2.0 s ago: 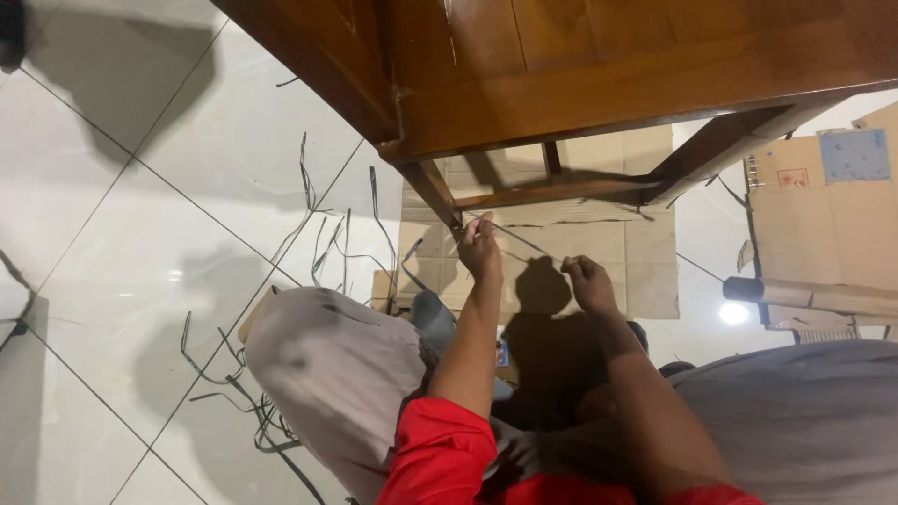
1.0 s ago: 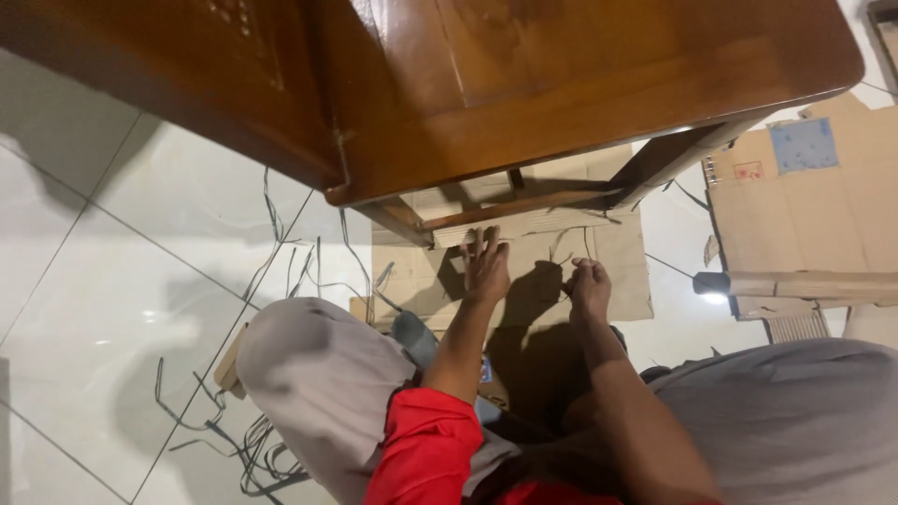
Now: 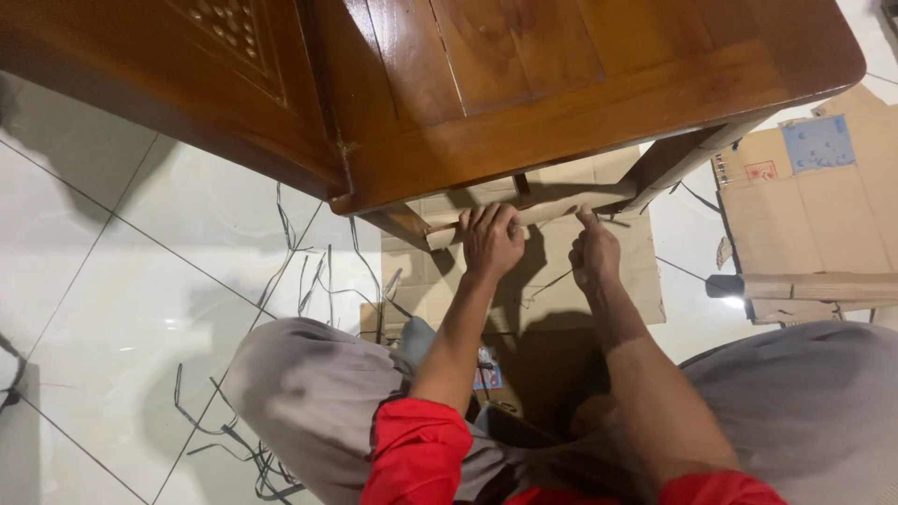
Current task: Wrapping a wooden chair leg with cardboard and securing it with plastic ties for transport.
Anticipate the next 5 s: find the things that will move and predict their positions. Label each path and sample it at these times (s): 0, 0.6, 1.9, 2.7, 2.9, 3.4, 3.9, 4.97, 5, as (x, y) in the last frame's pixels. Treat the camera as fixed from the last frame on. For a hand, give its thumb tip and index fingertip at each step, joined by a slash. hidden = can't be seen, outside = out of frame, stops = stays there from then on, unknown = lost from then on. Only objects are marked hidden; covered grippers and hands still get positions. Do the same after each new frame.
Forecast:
black plastic tie: (565, 274) (567, 259) (587, 241) (574, 257) (575, 258) (576, 252) (574, 255) (581, 250) (581, 249)
left hand: (512, 226)/(515, 221) (544, 218)/(557, 207) (565, 213)/(571, 198) (572, 221)/(567, 219) (579, 218)/(571, 212) (579, 217)/(577, 207) (580, 213)/(575, 212) (585, 208)/(573, 214) (585, 208)/(573, 214)
right hand: (583, 207)/(580, 220) (584, 194)/(587, 213) (591, 179)/(588, 191) (587, 202)/(585, 215) (587, 201)/(585, 217) (584, 192)/(587, 205) (590, 199)/(587, 208) (604, 211)/(602, 214) (605, 210)/(603, 214)

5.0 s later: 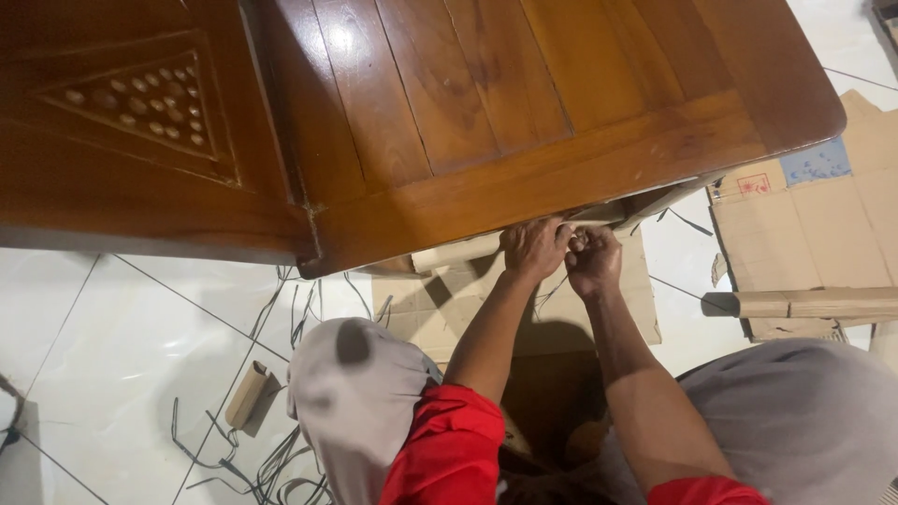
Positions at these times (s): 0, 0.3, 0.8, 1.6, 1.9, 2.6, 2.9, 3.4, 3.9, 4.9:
black plastic tie: (568, 267) (565, 271) (570, 271) (580, 268) (578, 219) (575, 214) (578, 216) (582, 215) (584, 228) (584, 232)
left hand: (568, 226)/(558, 232) (571, 217)/(559, 233) (565, 227)/(551, 233) (577, 213)/(569, 232) (574, 211)/(573, 220) (575, 215)/(575, 214) (575, 218)/(577, 217) (582, 227)/(580, 232) (576, 232)/(583, 226) (578, 225)/(579, 236)
right hand: (591, 225)/(588, 229) (578, 217)/(581, 223) (576, 213)/(573, 223) (579, 214)/(580, 223) (583, 209)/(580, 229) (579, 223)/(578, 239) (585, 229)/(587, 236) (592, 198)/(596, 207) (615, 203)/(599, 194) (603, 239)/(591, 223)

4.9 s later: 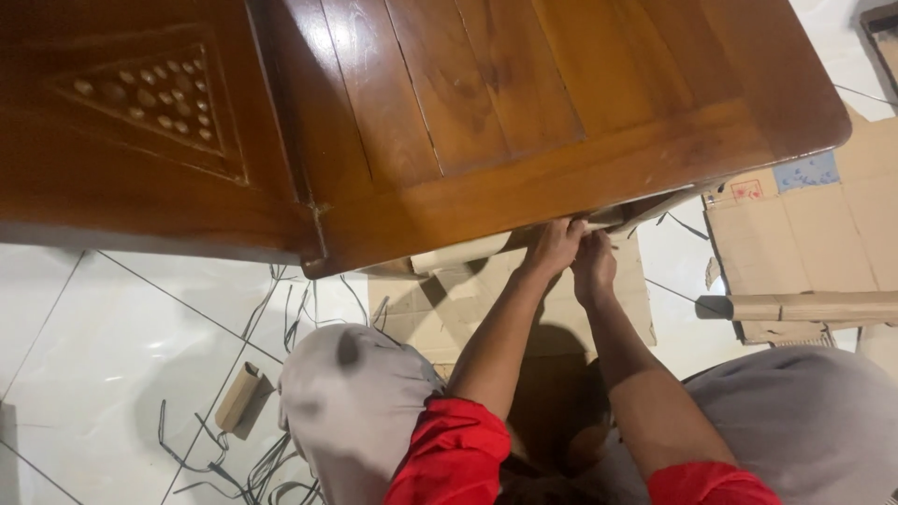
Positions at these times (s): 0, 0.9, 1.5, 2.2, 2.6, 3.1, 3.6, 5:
left hand: (579, 224)/(579, 235) (571, 222)/(570, 225) (586, 242)/(580, 243) (579, 246)/(578, 248) (578, 248)/(581, 248) (579, 249)/(574, 243) (577, 248)/(581, 246) (579, 233)/(581, 237)
right hand: (601, 239)/(590, 223) (588, 252)/(592, 261) (596, 260)/(590, 273) (619, 268)/(610, 274) (578, 228)/(585, 232) (579, 227)/(580, 233) (584, 229)/(583, 228) (591, 239)/(596, 247)

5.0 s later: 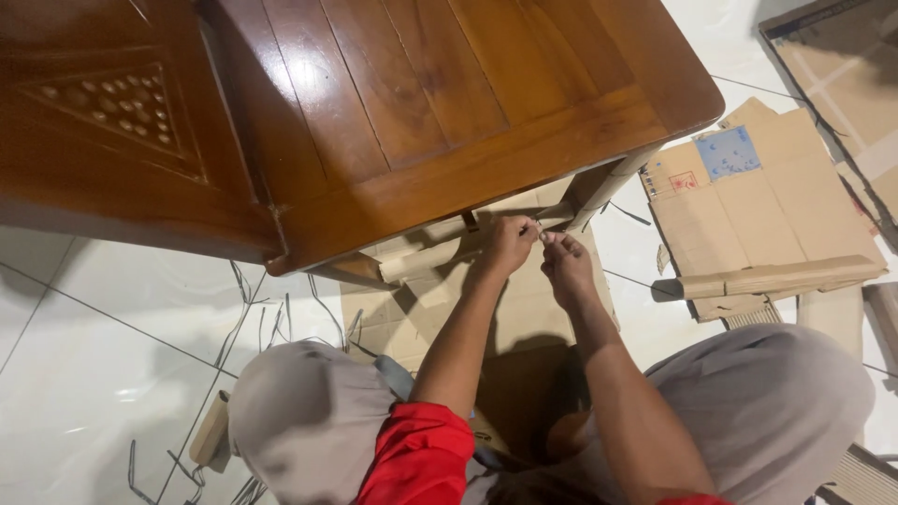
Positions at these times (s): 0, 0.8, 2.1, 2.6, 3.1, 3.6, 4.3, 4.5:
black plastic tie: (540, 231) (539, 237) (536, 218) stops
left hand: (534, 230)/(535, 234) (530, 230)/(530, 242) (532, 223)/(532, 221) (534, 213)/(531, 221) (529, 219)/(534, 221) stops
right hand: (543, 233)/(548, 240) (537, 253)/(535, 255) (537, 216)/(540, 221) (536, 223)/(533, 228) (540, 216)/(537, 224) (542, 219)/(543, 227) (546, 226)/(541, 223) (540, 222)/(537, 223)

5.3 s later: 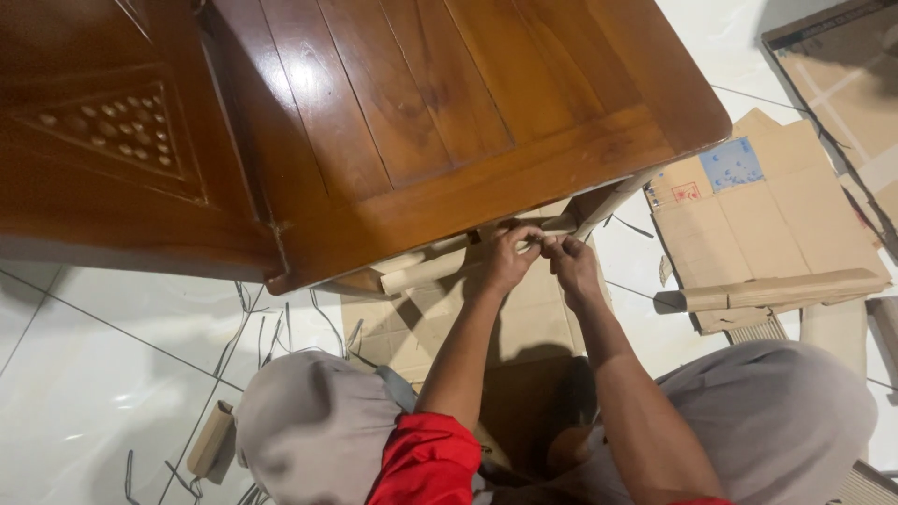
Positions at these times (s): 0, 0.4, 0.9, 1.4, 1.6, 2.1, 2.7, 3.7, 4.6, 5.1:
left hand: (539, 247)/(542, 238) (537, 249)/(536, 248) (521, 235)/(522, 237) (522, 232)/(517, 232) (524, 235)/(516, 234) (521, 236)/(511, 235) (525, 235)/(518, 242) (532, 239)/(527, 234) (536, 242)/(529, 246) (532, 241)/(527, 237)
right hand: (546, 236)/(544, 250) (546, 240)/(546, 250) (549, 242)/(549, 247) (547, 254)/(548, 259) (543, 261)/(544, 253) (545, 255)/(540, 253) (545, 256)/(541, 251) (544, 243)/(540, 242) stops

